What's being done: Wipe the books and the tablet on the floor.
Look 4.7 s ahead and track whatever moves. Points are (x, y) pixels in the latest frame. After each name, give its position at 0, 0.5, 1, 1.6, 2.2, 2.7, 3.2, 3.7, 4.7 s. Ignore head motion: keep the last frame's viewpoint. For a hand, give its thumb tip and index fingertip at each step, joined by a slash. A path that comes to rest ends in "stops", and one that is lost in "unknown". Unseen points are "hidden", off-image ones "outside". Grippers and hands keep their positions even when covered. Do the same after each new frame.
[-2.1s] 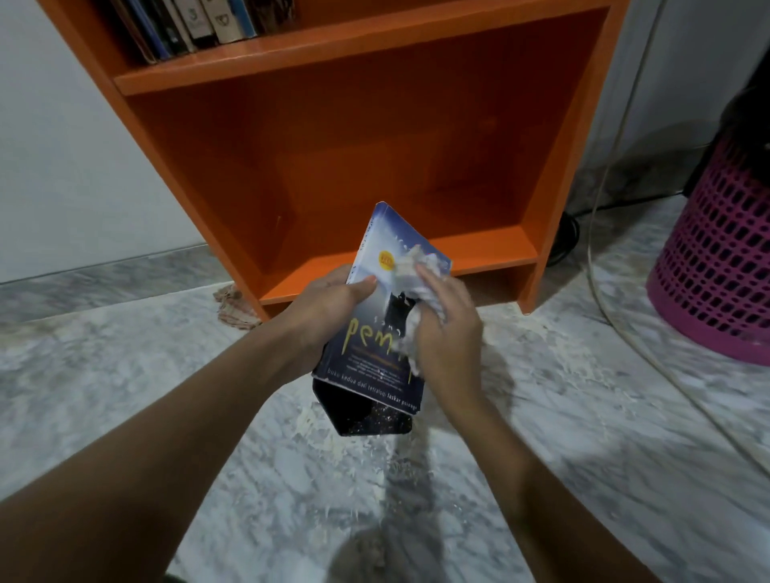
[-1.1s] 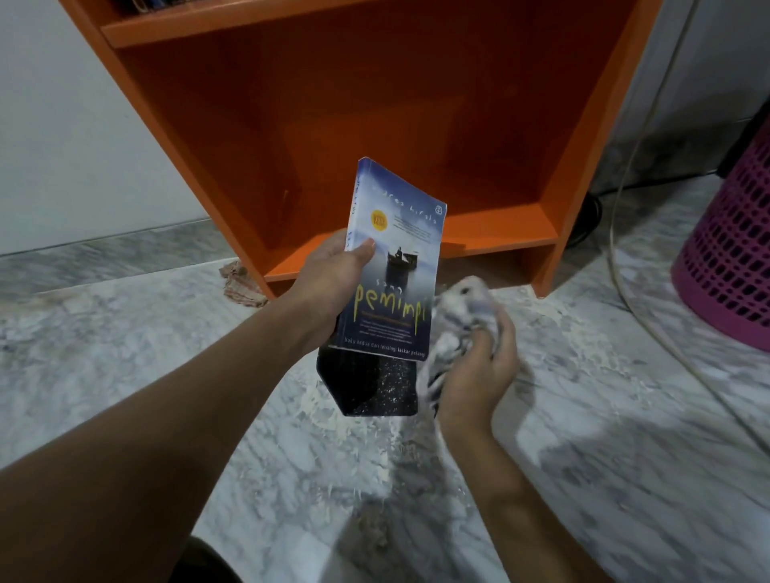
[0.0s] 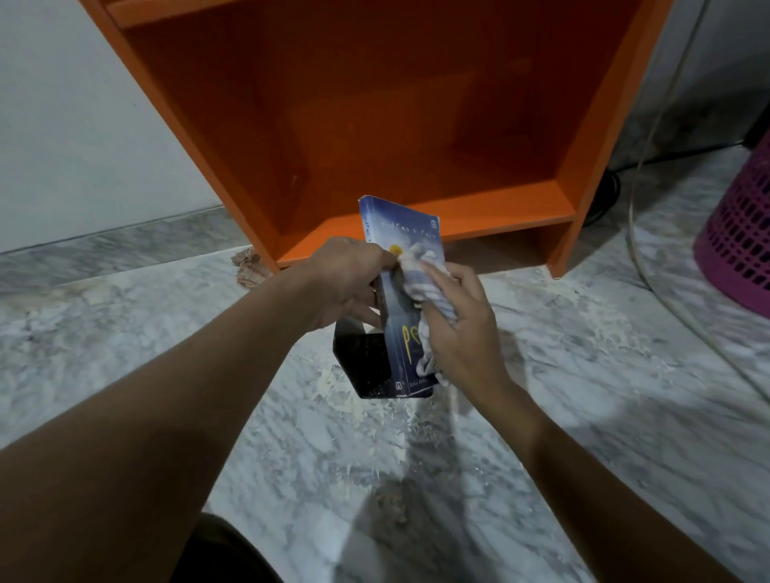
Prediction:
blue paperback book: (403, 295) (411, 279) (395, 277) (431, 289) (430, 301) (417, 272) outside outside outside
white striped cloth: (425, 295) (399, 354) (428, 313) (485, 252) (469, 230) (496, 285) outside outside outside
left hand: (398, 262)/(398, 275) (399, 251)/(385, 272) (388, 242)/(376, 261) (405, 249)/(408, 264) (419, 257)/(411, 268) (399, 213)/(387, 231) outside outside outside
right hand: (428, 302)/(419, 256) (403, 355)/(380, 346) (443, 315)/(420, 278) (500, 234)/(496, 205) (481, 240)/(489, 185) (515, 262)/(514, 242) outside outside outside

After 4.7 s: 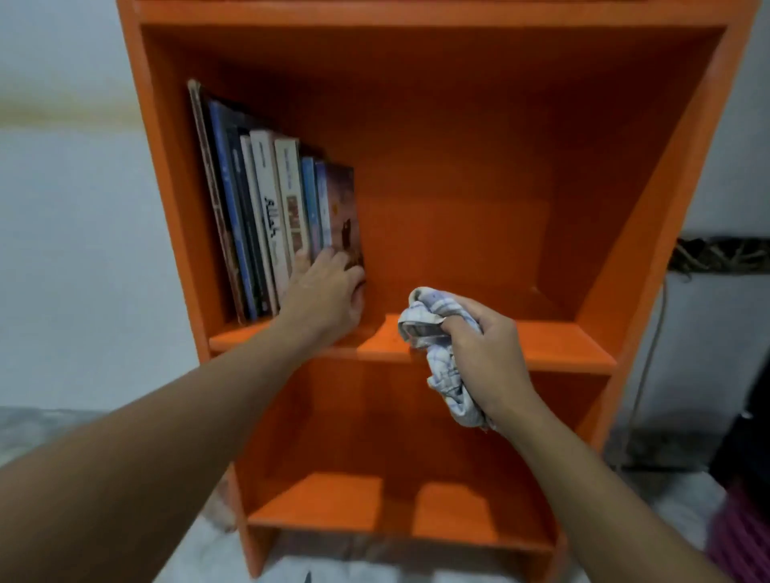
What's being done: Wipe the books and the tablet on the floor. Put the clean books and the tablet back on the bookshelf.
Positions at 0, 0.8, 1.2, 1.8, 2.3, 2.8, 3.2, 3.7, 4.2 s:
blue paperback book: (339, 234) (341, 298) stops
white striped cloth: (438, 346) outside outside outside outside outside (396, 580) outside outside
left hand: (362, 288)/(362, 271) outside outside (356, 551)/(362, 531) (305, 541)/(312, 530) (302, 537)/(310, 520) (309, 547)/(311, 554) (309, 556)/(327, 540) (308, 561)/(321, 554)
right hand: (449, 317)/(422, 295) (430, 582)/(421, 551) outside/(401, 579) outside/(402, 564) outside outside (408, 574)/(402, 532) outside outside/(381, 547)

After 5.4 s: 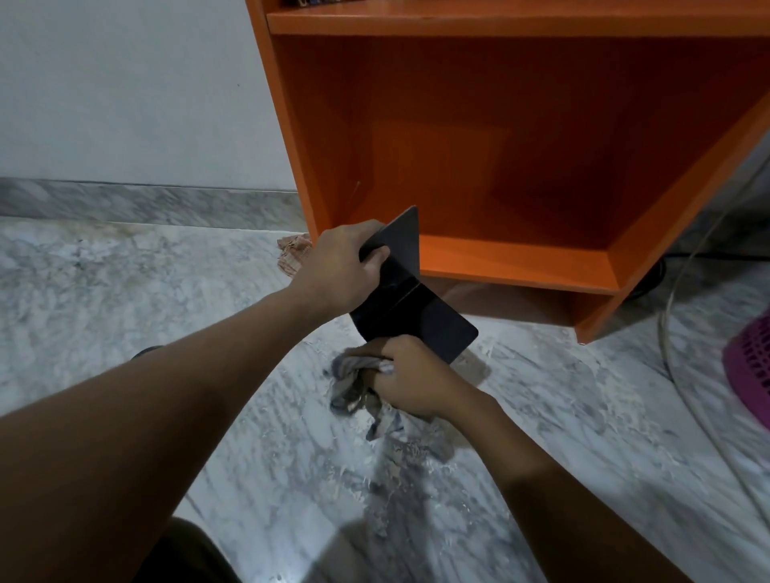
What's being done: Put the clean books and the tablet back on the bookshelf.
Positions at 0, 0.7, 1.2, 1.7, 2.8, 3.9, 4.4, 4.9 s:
white striped cloth: (357, 385) (360, 395) (440, 391) (474, 347) (396, 311) (324, 385) (368, 425) (363, 345)
black L-shaped metal bookend: (407, 295) (420, 286) (382, 277) (390, 291) (384, 314) (365, 303) (361, 312) (354, 317)
left hand: (385, 244)/(392, 243) (389, 233)/(400, 228) (352, 229)/(359, 217) (340, 259)/(349, 248) (365, 266)/(380, 272) (359, 253)/(363, 259) (362, 253)/(362, 260) (364, 264)/(364, 268)
right hand: (367, 369)/(351, 370) (371, 381)/(353, 377) (454, 351)/(436, 369) (457, 298)/(454, 291) (399, 299)/(385, 258) (336, 379)/(314, 372) (379, 412)/(351, 405) (379, 348)/(350, 313)

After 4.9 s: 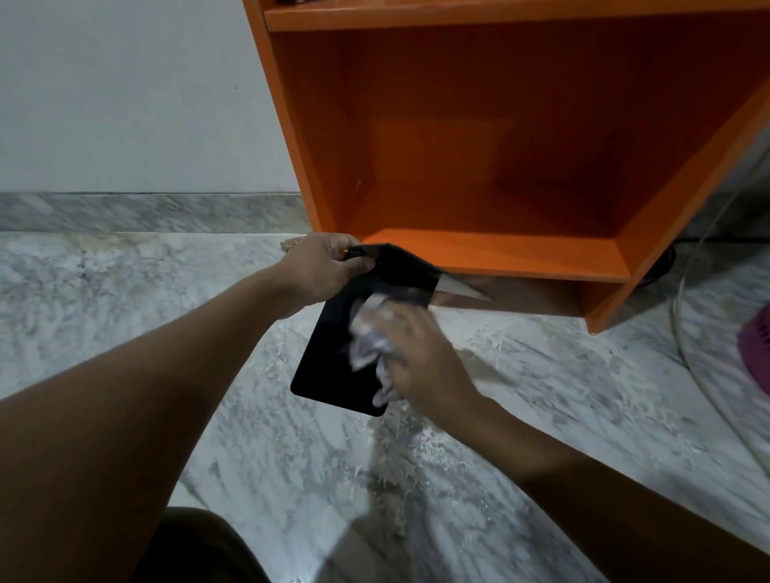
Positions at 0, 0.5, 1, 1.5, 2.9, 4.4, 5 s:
white striped cloth: (374, 343) (371, 387) (464, 330) (459, 341) (410, 325) (410, 304) (404, 347)
black L-shaped metal bookend: (363, 315) (369, 305) (376, 308) (388, 319) (384, 327) (387, 320) (386, 304)
left hand: (372, 261)/(371, 265) (363, 245)/(370, 251) (354, 261)/(371, 262) (370, 270)/(388, 277) (371, 279)/(373, 289) (381, 273)/(381, 283) (358, 256)/(376, 265)
right hand: (390, 345)/(359, 312) (391, 385)/(358, 377) (476, 286)/(471, 271) (467, 297)/(458, 284) (399, 293)/(381, 269) (412, 270)/(413, 252) (410, 321)/(407, 299)

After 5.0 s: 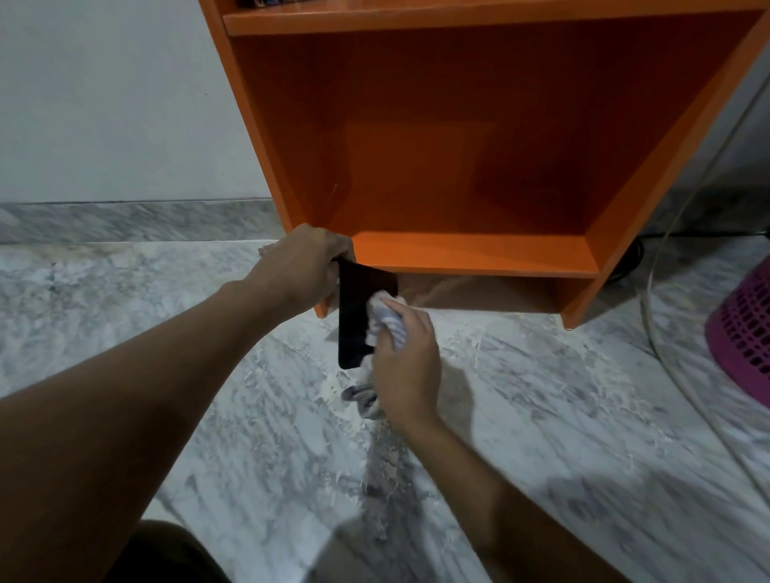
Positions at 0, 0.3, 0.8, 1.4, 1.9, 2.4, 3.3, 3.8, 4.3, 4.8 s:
white striped cloth: (378, 349) (432, 374) (405, 390) (456, 374) (447, 372) (443, 364) (469, 322) (493, 348) (505, 383) (586, 219)
black L-shaped metal bookend: (359, 307) (364, 318) (357, 315) (348, 326) (384, 357) (380, 366) (390, 372) (410, 389) (452, 351) (506, 103)
left hand: (329, 259)/(348, 267) (331, 262)/(351, 271) (337, 241)/(320, 248) (352, 319)/(357, 318) (389, 345)/(399, 343) (399, 354)/(408, 355) (418, 364)/(424, 368) (439, 380)/(450, 378) (452, 344)/(448, 341) (404, 152)/(423, 154)
right hand: (383, 322)/(380, 300) (432, 308)/(426, 314) (388, 316)/(380, 315) (457, 317)/(460, 315) (458, 325)/(452, 330) (438, 322)/(436, 328) (478, 290)/(480, 273) (510, 313)/(505, 307) (501, 327)/(491, 342) (488, 99)/(505, 120)

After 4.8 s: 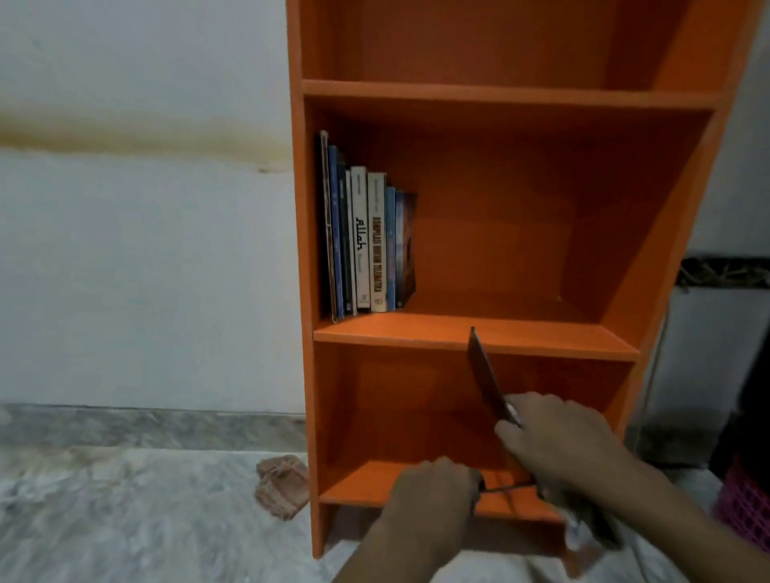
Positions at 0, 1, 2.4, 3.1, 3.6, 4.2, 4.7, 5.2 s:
white striped cloth: (575, 519) (524, 310) (430, 327) (426, 322) (424, 313) (419, 293) (375, 353) (445, 317)
black L-shaped metal bookend: (505, 421) (448, 276) (403, 282) (398, 282) (394, 280) hidden hidden hidden
left hand: (440, 444)/(449, 439) (401, 250)/(336, 234) (363, 244)/(328, 225) (374, 276)/(361, 227) (385, 268)/(368, 215) (375, 269)/(369, 215) (354, 258)/(363, 248) (314, 272)/(320, 278)
right hand: (496, 421)/(506, 430) (464, 260)/(468, 267) (390, 306)/(403, 312) (386, 306)/(390, 291) (389, 302)/(390, 295) (407, 292)/(399, 283) (369, 333)/(350, 330) (427, 308)/(418, 306)

